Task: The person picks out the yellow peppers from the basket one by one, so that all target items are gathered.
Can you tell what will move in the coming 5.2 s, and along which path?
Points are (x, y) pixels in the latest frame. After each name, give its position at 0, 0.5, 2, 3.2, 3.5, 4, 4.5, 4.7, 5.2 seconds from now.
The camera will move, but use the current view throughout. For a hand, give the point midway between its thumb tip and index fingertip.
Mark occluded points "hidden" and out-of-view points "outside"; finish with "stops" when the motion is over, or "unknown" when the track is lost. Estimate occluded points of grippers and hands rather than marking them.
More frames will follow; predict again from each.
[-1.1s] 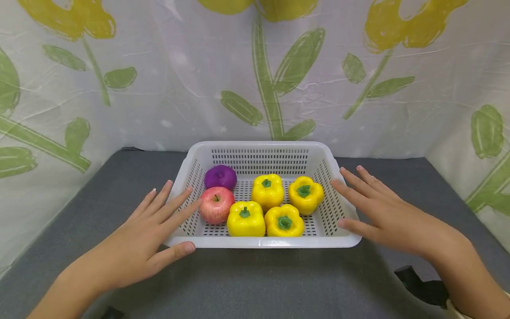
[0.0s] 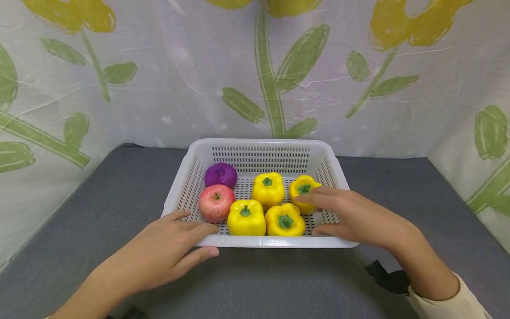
yellow bell pepper: (284, 222) (284, 222) (286, 222) (296, 215) (299, 211) (304, 207) (312, 201) (317, 197) (330, 189)
right hand: (300, 219) (285, 222) (282, 221) (296, 216) (298, 213) (305, 211) (313, 206) (318, 202) (329, 194)

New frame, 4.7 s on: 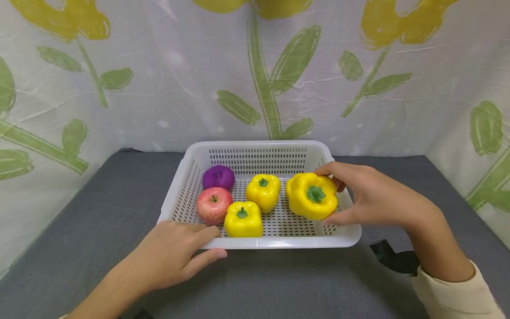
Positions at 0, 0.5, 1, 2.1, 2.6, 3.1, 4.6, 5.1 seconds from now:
yellow bell pepper: (313, 197) (326, 188) (337, 180) (355, 168) (361, 165) (365, 165) (362, 181) (360, 185)
right hand: (314, 202) (325, 194) (336, 188) (354, 175) (359, 173) (364, 172) (358, 184) (355, 188)

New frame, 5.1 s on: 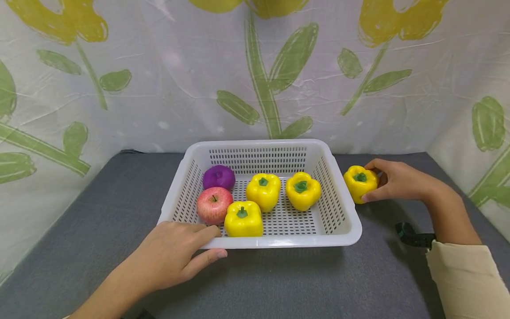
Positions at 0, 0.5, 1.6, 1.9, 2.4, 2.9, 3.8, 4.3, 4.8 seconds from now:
yellow bell pepper: (303, 191) (303, 191) (303, 191) (303, 191) (303, 191) (303, 198) (306, 214) stops
right hand: (356, 186) (355, 186) (326, 170) (305, 179) (292, 196) (294, 203) (294, 219) stops

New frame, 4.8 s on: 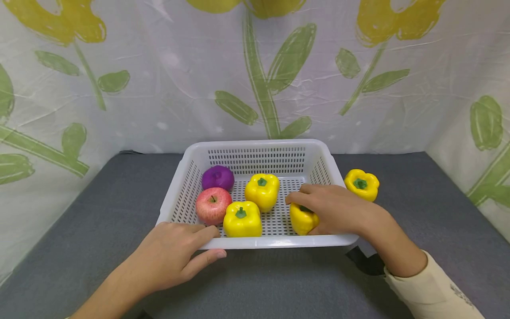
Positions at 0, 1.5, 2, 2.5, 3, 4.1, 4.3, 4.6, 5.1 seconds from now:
yellow bell pepper: (305, 216) (318, 212) (321, 210) (322, 209) (325, 207) (338, 203) (346, 201) (364, 198) (398, 185)
right hand: (291, 221) (302, 215) (306, 214) (308, 213) (311, 214) (328, 209) (336, 206) (353, 203) (386, 190)

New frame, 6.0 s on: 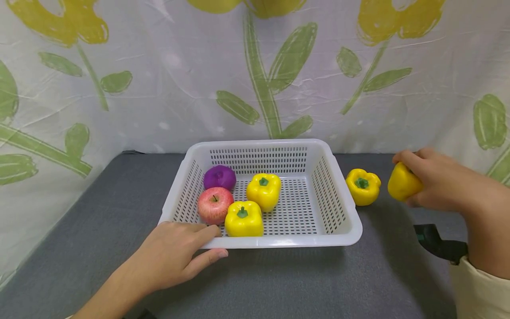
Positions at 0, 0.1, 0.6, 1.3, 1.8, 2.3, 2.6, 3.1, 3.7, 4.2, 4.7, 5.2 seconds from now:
yellow bell pepper: (363, 187) (363, 187) (363, 187) (363, 187) (359, 183) (356, 182) (354, 180) (345, 173) stops
yellow bell pepper: (407, 181) (406, 182) (401, 187) (393, 195) (390, 197) (388, 198) (386, 199) (385, 198) (378, 189) (375, 184) stops
right hand: (396, 183) (396, 184) (390, 189) (380, 197) (378, 198) (375, 199) (374, 199) (372, 199) (365, 192) (362, 186) (358, 184) (355, 174)

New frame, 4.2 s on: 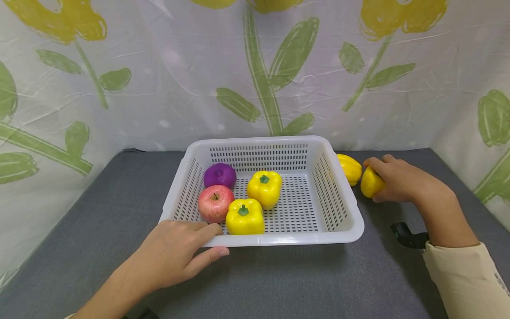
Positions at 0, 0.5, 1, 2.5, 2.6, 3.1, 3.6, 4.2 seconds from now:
yellow bell pepper: (265, 189) (265, 189) (265, 189) (265, 189) (265, 189) (296, 203) stops
right hand: (363, 184) (359, 182) (356, 172) (281, 201) (281, 202) (287, 199) (286, 212) (286, 213)

